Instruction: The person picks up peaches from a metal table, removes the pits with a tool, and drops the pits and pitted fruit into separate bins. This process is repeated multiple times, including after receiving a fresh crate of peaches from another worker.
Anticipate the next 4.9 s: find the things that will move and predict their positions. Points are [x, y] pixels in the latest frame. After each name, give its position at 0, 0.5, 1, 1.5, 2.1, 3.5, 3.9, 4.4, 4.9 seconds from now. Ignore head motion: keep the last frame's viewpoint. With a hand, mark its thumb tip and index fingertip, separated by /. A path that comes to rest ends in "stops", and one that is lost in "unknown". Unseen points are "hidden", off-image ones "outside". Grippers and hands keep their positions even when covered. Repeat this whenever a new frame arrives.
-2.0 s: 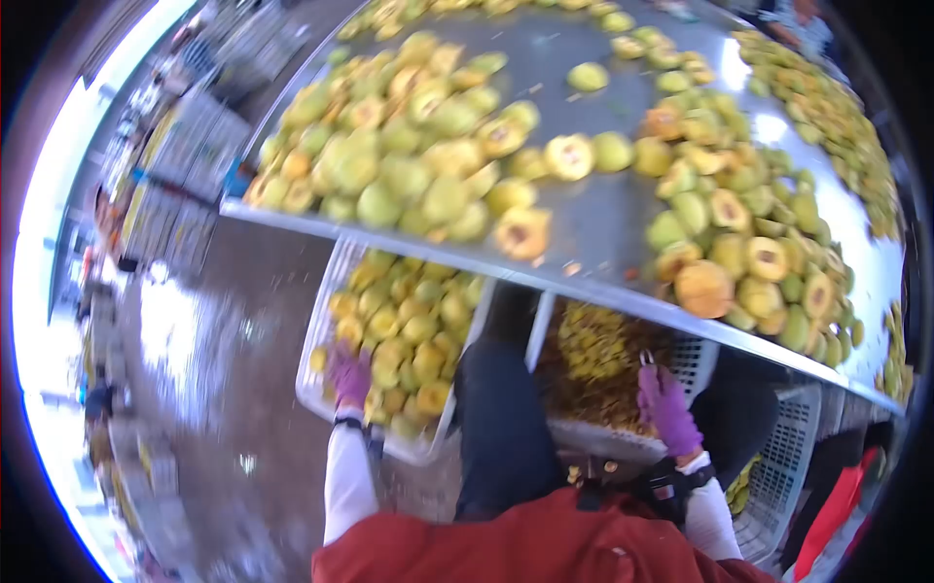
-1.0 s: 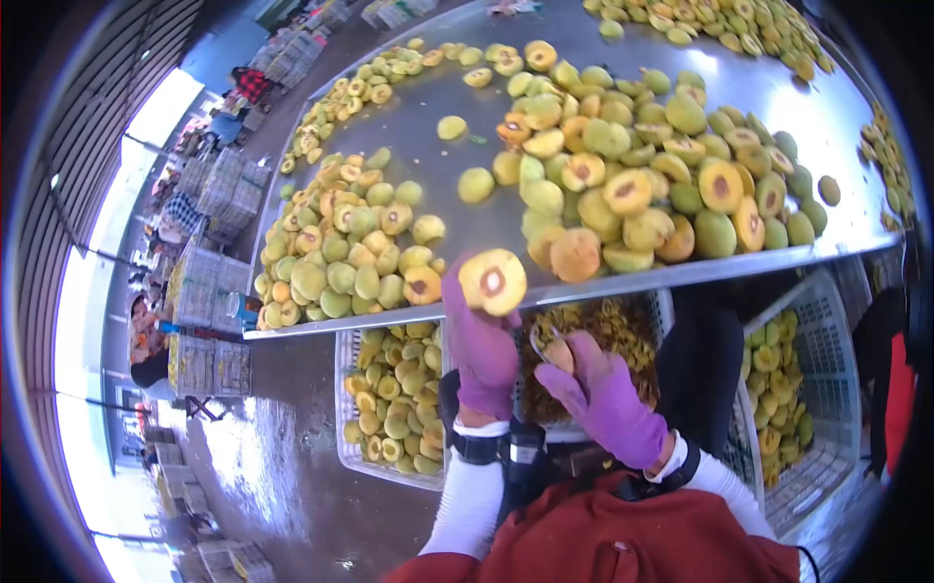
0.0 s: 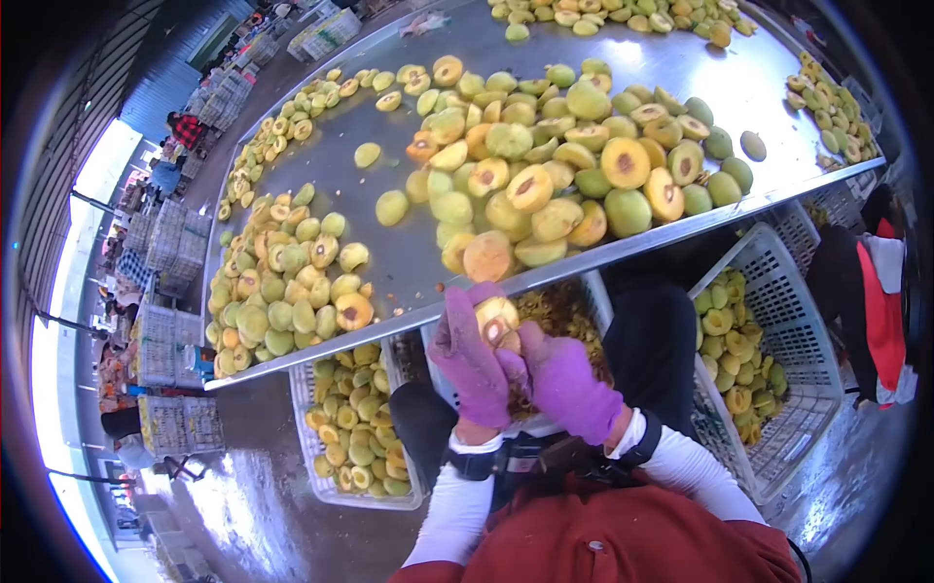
pitting tool with wooden handle: [514, 341] [503, 360] [539, 385] [505, 360] [519, 331] [491, 353] [503, 377] [496, 379] [488, 373]
yellow peach half: [496, 321] [489, 320] [523, 357] hidden hidden hidden hidden hidden hidden
yellow-green peach half: [391, 207] [391, 207] [391, 207] [391, 207] [391, 207] [457, 338] [467, 368] [477, 369] [467, 366]
left hand: [495, 314]/[477, 291] [473, 316]/[470, 302] [497, 351]/[503, 345] [318, 426]/[318, 420] [311, 456]/[307, 454] [423, 341]/[444, 307] [415, 356]/[454, 332] [437, 352]/[467, 341] [455, 351]/[461, 337]
right hand: [496, 357]/[520, 348] [490, 358]/[491, 379] [535, 378]/[538, 396] [508, 351]/[518, 369] [519, 338]/[528, 334] [486, 370]/[506, 362] [501, 395]/[515, 378] [486, 391]/[506, 378] [477, 385]/[491, 373]

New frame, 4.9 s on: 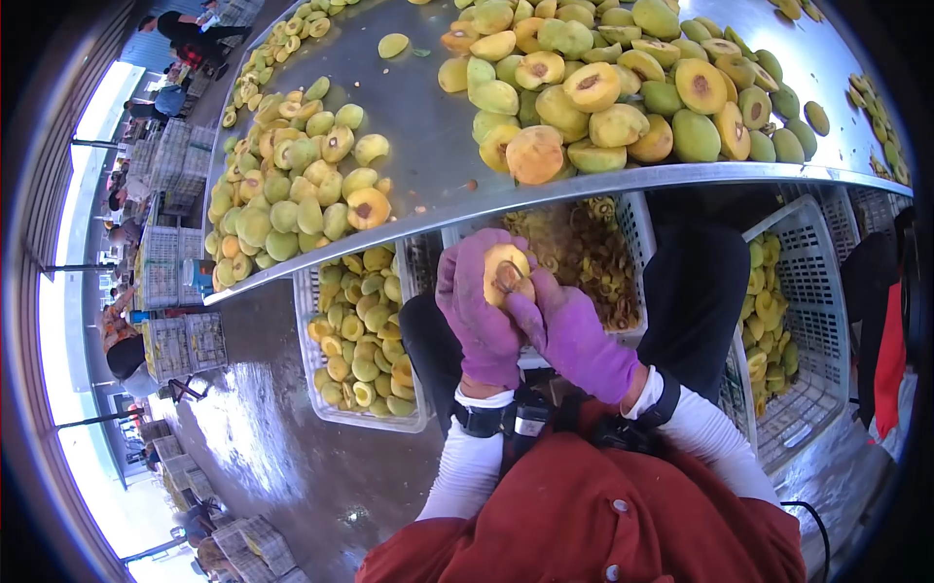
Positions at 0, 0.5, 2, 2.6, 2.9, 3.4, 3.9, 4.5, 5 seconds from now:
pitting tool with wooden handle: [522, 287] [530, 316] [542, 244] [482, 281] [479, 270] [468, 291] [506, 314] [543, 298] [520, 275]
small yellow peach half: [372, 150] [372, 150] [372, 150] [389, 236] [431, 264] [435, 286] [395, 327] hidden hidden
left hand: [494, 256]/[501, 240] [498, 265]/[493, 254] [329, 198]/[304, 174] [349, 216]/[376, 193] [361, 254]/[416, 229] [387, 286]/[417, 258] [350, 323]/[373, 309] [390, 368]/[378, 362] [423, 110]/[410, 72]
right hand: [510, 299]/[526, 287] [525, 297]/[532, 340] [526, 258]/[544, 254] [481, 296]/[501, 287] [467, 297]/[492, 272] [456, 316]/[481, 299] [501, 304]/[518, 332] [534, 304]/[551, 301] [521, 292]/[537, 286]

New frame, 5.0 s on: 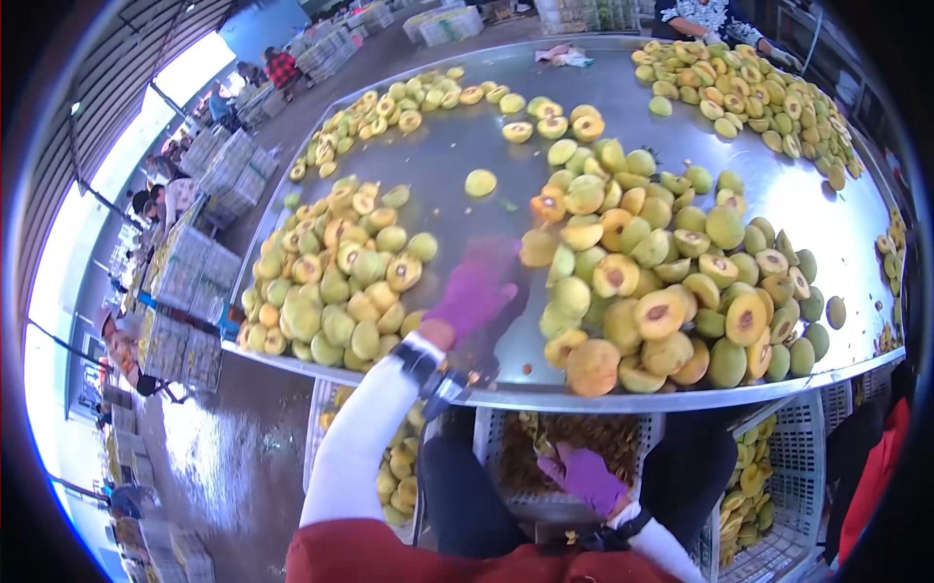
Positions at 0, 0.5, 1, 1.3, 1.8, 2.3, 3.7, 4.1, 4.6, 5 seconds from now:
pitting tool with wooden handle: [546, 449] [574, 458] [522, 476] [531, 485] [541, 471] [547, 506] [572, 452] [580, 466] [586, 436] [596, 475]
golden peach half: [537, 248] [479, 301] [500, 469] [514, 480] [529, 458] [504, 473] [406, 520] [405, 503] hidden hidden
left hand: [504, 286]/[504, 245] [466, 295]/[485, 281] [508, 466]/[477, 421] [511, 462]/[517, 433] [513, 461]/[529, 435] [515, 460]/[508, 457] [410, 532]/[406, 511] [413, 517]/[397, 501] [417, 426]/[412, 423] [552, 347]/[541, 330]
right hand: [544, 465]/[557, 459] [567, 467]/[581, 460] [514, 494]/[537, 478] [521, 501]/[546, 485] [539, 484]/[537, 491] [529, 496]/[537, 503] [570, 467]/[574, 459] [567, 471]/[582, 473] [569, 442]/[585, 438] [583, 478]/[592, 482]

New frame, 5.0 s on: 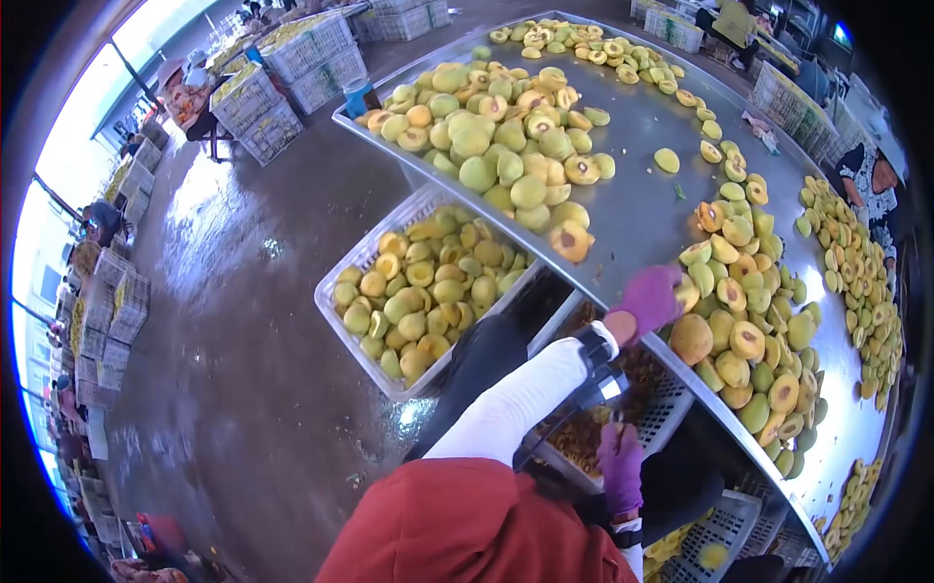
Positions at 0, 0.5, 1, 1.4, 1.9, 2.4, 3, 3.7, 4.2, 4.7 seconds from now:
pitting tool with wooden handle: [619, 430] [614, 394] [586, 403] [574, 388] [562, 386] [569, 420] [625, 378] [625, 378] [604, 388] [620, 393]
yellow peach half: [682, 294] [583, 390] [600, 385] [581, 374] [571, 371] [570, 377] hidden hidden hidden hidden
green-skinned peach half: [700, 278] [700, 278] [700, 278] [700, 278] [700, 278] [700, 278] [700, 278] [629, 333] [619, 375] [625, 359]
left hand: [677, 301]/[674, 284] [592, 356]/[604, 378] [599, 373]/[603, 349] [576, 354]/[588, 353] [565, 336]/[576, 352] [568, 354]/[568, 358] [663, 269]/[651, 249] [630, 318]/[636, 301] [627, 356]/[625, 334] [609, 322]/[636, 332]
right hand: [610, 425]/[609, 435] [597, 393]/[592, 395] [575, 407]/[583, 407] [567, 390]/[572, 390] [551, 387]/[564, 392] [575, 396]/[564, 425] [626, 373]/[611, 388] [614, 387]/[630, 389] [590, 395]/[611, 391] [606, 400]/[622, 404]

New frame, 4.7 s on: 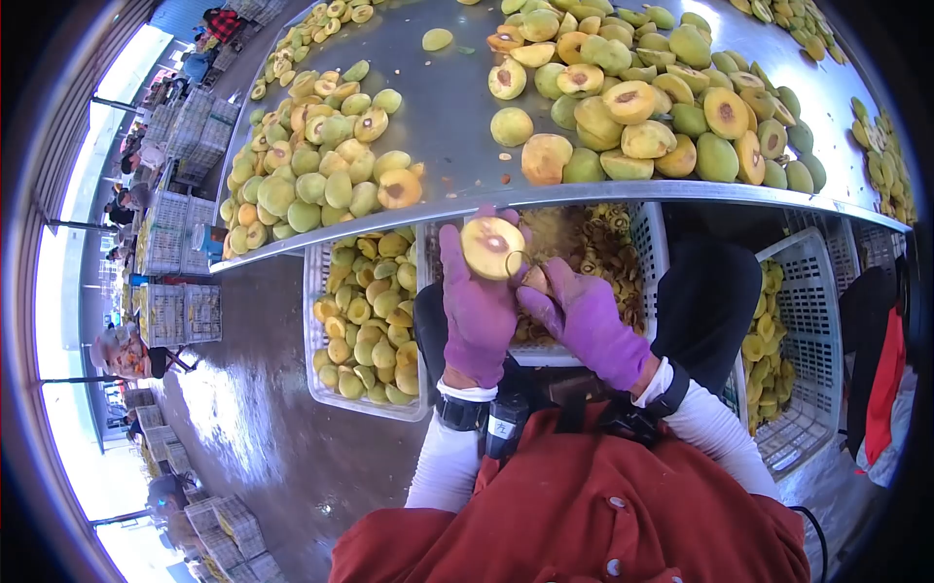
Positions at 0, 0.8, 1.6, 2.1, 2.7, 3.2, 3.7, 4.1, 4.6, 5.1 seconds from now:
pitting tool with wooden handle: [531, 275] [523, 300] [557, 322] [518, 246] hidden hidden hidden [498, 304] [609, 257] [589, 232]
green-skinned peach half: [492, 248] [506, 289] [496, 296] [413, 316] hidden hidden hidden hidden hidden hidden
yellow-green peach half: [511, 127] [511, 127] [511, 127] [511, 127] [511, 127] [511, 127] [452, 128] [476, 292] [387, 165] [392, 168]
pale green peach half: [506, 79] [506, 79] [506, 79] [506, 79] [506, 79] [506, 79] [506, 79] [506, 79] [506, 79] [480, 94]
left hand: [444, 233]/[488, 211] [516, 271]/[517, 250] [522, 271]/[513, 267] [416, 301]/[409, 287] [394, 371]/[391, 371] [461, 159]/[447, 118] [426, 112]/[443, 94] [452, 267]/[473, 259] [387, 151]/[367, 139] [488, 91]/[480, 83]
right hand: [520, 295]/[546, 282] [510, 315]/[528, 292] [533, 311]/[542, 333] [540, 234]/[532, 268] [550, 234]/[558, 222] [582, 231]/[589, 228] [606, 270]/[617, 264] [494, 324]/[513, 306] [597, 268]/[616, 267] [578, 244]/[594, 241]

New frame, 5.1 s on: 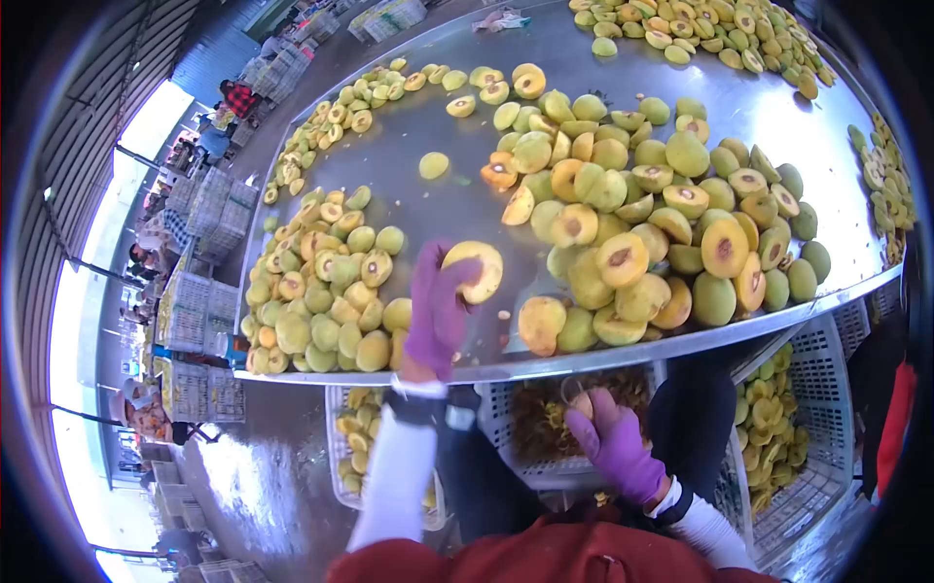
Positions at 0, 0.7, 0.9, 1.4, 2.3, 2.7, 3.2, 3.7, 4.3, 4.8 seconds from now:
pitting tool with wooden handle: [579, 402] [610, 432] [607, 435] [616, 456] [537, 408] [544, 403] [552, 399] [533, 435] [539, 472] [560, 426]
pale green peach half: [473, 271] [620, 439] [615, 430] [566, 449] [412, 442] hidden hidden hidden hidden hidden
orange peach half: [541, 325] [541, 325] [541, 325] [541, 325] [541, 325] [541, 325] [549, 315] [488, 390] [508, 434] [392, 440]
left hand: [479, 271]/[474, 251] [566, 446]/[614, 396] [597, 398]/[617, 391] [588, 430]/[586, 424] [397, 431]/[413, 422] [425, 416]/[429, 401] [557, 329]/[527, 294] [458, 396]/[464, 350] [510, 443]/[487, 398] [394, 448]/[377, 433]
right hand: [567, 417]/[584, 408] [591, 447]/[615, 442] [596, 449]/[603, 443] [609, 448]/[606, 463] [543, 400]/[541, 436] [582, 379]/[587, 382] [548, 407]/[554, 413] [523, 455]/[545, 445] [543, 453]/[548, 490] [559, 433]/[563, 442]

